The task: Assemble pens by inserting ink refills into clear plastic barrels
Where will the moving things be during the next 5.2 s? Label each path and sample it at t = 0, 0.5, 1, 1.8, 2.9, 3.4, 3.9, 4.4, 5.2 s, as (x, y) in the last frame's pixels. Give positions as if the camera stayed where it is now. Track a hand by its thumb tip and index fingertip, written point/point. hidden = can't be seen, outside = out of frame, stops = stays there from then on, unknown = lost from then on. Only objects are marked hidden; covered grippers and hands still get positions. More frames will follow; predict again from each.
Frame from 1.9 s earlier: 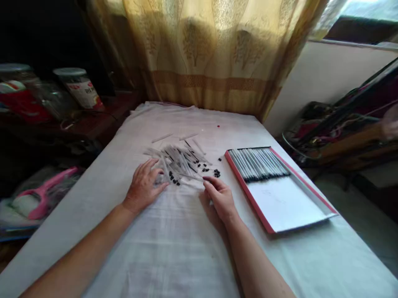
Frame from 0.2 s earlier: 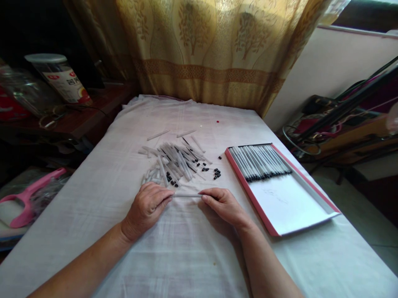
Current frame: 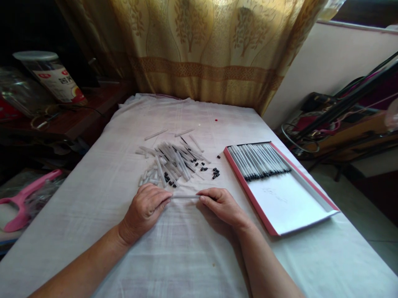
clear plastic pen barrel: (185, 196) (231, 157) (249, 157) hidden hidden hidden hidden hidden hidden
black ink refill: hidden hidden hidden hidden hidden hidden (192, 155) (205, 169) (198, 173)
clear pen cap: (173, 196) (218, 147) hidden hidden hidden hidden hidden hidden hidden
left hand: (168, 199)/(173, 197) (163, 190)/(169, 180) (160, 187)/(165, 178) (158, 185)/(162, 178) (166, 191)/(168, 177) (163, 191)/(167, 180) (162, 190)/(165, 184) stops
right hand: (199, 197)/(193, 198) (242, 165)/(238, 164) (258, 163)/(256, 165) (243, 159)/(240, 158) (210, 180)/(207, 179) (195, 168)/(193, 167) (199, 161)/(197, 162) (230, 162)/(230, 163) (214, 166)/(213, 166)

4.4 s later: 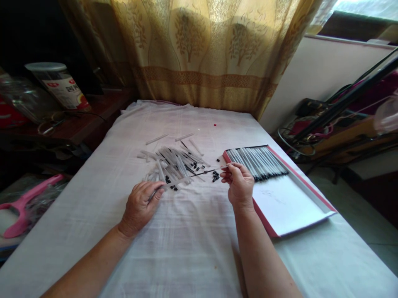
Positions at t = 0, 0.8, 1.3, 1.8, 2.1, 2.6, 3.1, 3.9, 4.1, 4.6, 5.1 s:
clear plastic pen barrel: (172, 183) (173, 185) (175, 189) (173, 187) (174, 188) (179, 190) stops
black ink refill: (205, 172) (198, 175) (180, 187) hidden hidden hidden hidden hidden hidden hidden hidden
small black pen end plug: hidden hidden hidden (221, 178) (220, 177) (194, 188) (192, 188) (192, 193) (194, 194) (195, 192) (197, 190)
left hand: (161, 190)/(165, 185) (163, 191)/(167, 187) (168, 196)/(171, 189) (166, 193)/(169, 188) (167, 194)/(170, 189) (167, 195)/(173, 190) (169, 197)/(174, 191) (170, 198)/(175, 193) (170, 199)/(176, 194) (170, 198)/(176, 193) (170, 199)/(172, 191)
right hand: (229, 164)/(229, 166) (214, 168)/(213, 169) (190, 188)/(184, 182) (225, 180)/(218, 175) (219, 177)/(218, 176) (196, 191)/(192, 189) (194, 192)/(190, 189) (194, 192)/(191, 196) (195, 190)/(195, 205) (195, 195)/(192, 191) (199, 190)/(196, 189)

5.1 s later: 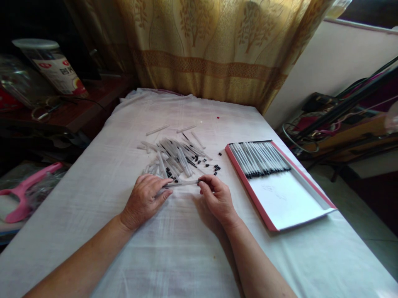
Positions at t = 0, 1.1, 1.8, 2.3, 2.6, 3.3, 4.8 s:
clear plastic pen barrel: (182, 184) (184, 183) (184, 182) (183, 184) (223, 158) (208, 168) (188, 194)
clear pen cap: hidden hidden hidden hidden hidden (158, 171) (176, 194)
left hand: (171, 190)/(173, 183) (167, 186)/(167, 184) (165, 185)/(165, 187) (168, 187)/(166, 184) (165, 184)/(167, 174) (156, 173)/(158, 168) (175, 196)/(177, 192)
right hand: (200, 183)/(197, 182) (203, 183)/(201, 183) (202, 181)/(203, 181) (198, 185)/(198, 180) (233, 164)/(235, 165) (225, 172)/(224, 172) (200, 197)/(195, 196)

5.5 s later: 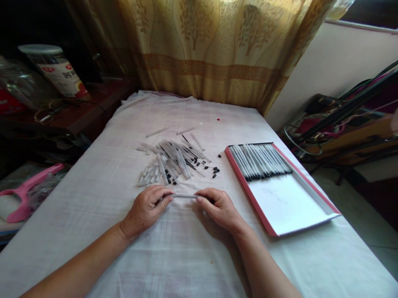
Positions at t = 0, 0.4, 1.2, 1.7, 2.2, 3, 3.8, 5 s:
clear plastic pen barrel: (185, 195) (254, 152) (240, 158) hidden hidden hidden hidden hidden
clear plastic pen barrel: hidden hidden hidden hidden (183, 166) (179, 189) (179, 184) (173, 183)
black ink refill: hidden hidden hidden hidden hidden hidden (199, 171) (209, 176)
clear pen cap: (173, 195) (245, 147) hidden hidden hidden hidden hidden hidden
left hand: (172, 197)/(174, 195) (168, 192)/(171, 179) (168, 193)/(173, 183) (166, 192)/(172, 184) (167, 192)/(173, 187) (166, 193)/(171, 184) (164, 190)/(168, 184) (162, 188)/(166, 183)
right hand: (198, 198)/(191, 199) (262, 159)/(261, 157) (243, 164)/(241, 163) (223, 166)/(219, 163) (187, 176)/(189, 176) (194, 191)/(190, 190) (210, 173)/(207, 173) (242, 170)/(241, 171)

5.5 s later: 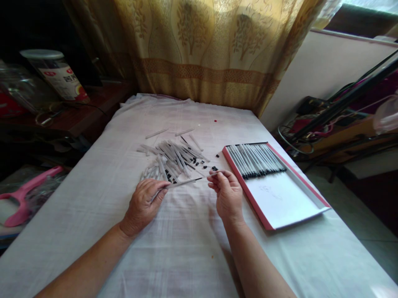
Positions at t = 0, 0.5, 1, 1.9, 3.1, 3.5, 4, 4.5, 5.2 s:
clear plastic pen barrel: (173, 185) (176, 186) (173, 186) (180, 188) stops
black ink refill: (195, 180) (179, 184) hidden hidden hidden hidden hidden hidden hidden
small black pen end plug: hidden hidden (212, 174) (195, 185) (196, 190) (196, 189) (196, 188) stops
right hand: (218, 172)/(216, 173) (194, 186)/(186, 177) (215, 177)/(211, 172) (197, 188)/(193, 185) (198, 190)/(196, 192) (197, 191)/(194, 192) (197, 191)/(195, 188) (200, 189)/(198, 188) (201, 187)/(200, 187)

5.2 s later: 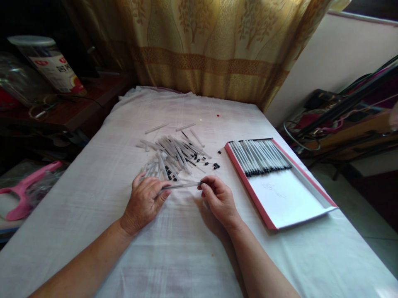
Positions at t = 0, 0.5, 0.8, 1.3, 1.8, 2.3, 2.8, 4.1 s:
clear plastic pen barrel: (182, 185) (182, 186) (179, 188) (188, 179) (187, 178) (187, 181) (182, 183) (215, 160)
clear pen cap: hidden hidden hidden (152, 169) (154, 175) (160, 178) (165, 182) (204, 153)
left hand: (169, 191)/(170, 186) (168, 189)/(166, 187) (170, 190)/(168, 186) (161, 170)/(154, 168) (154, 177)/(154, 174) (159, 181)/(160, 177) (163, 185)/(164, 182) (160, 181)/(162, 170)
right hand: (202, 185)/(200, 184) (200, 185)/(198, 185) (195, 190)/(192, 184) (203, 181)/(200, 179) (206, 180)/(202, 178) (204, 182)/(200, 180) (201, 186)/(196, 184) (228, 168)/(225, 163)

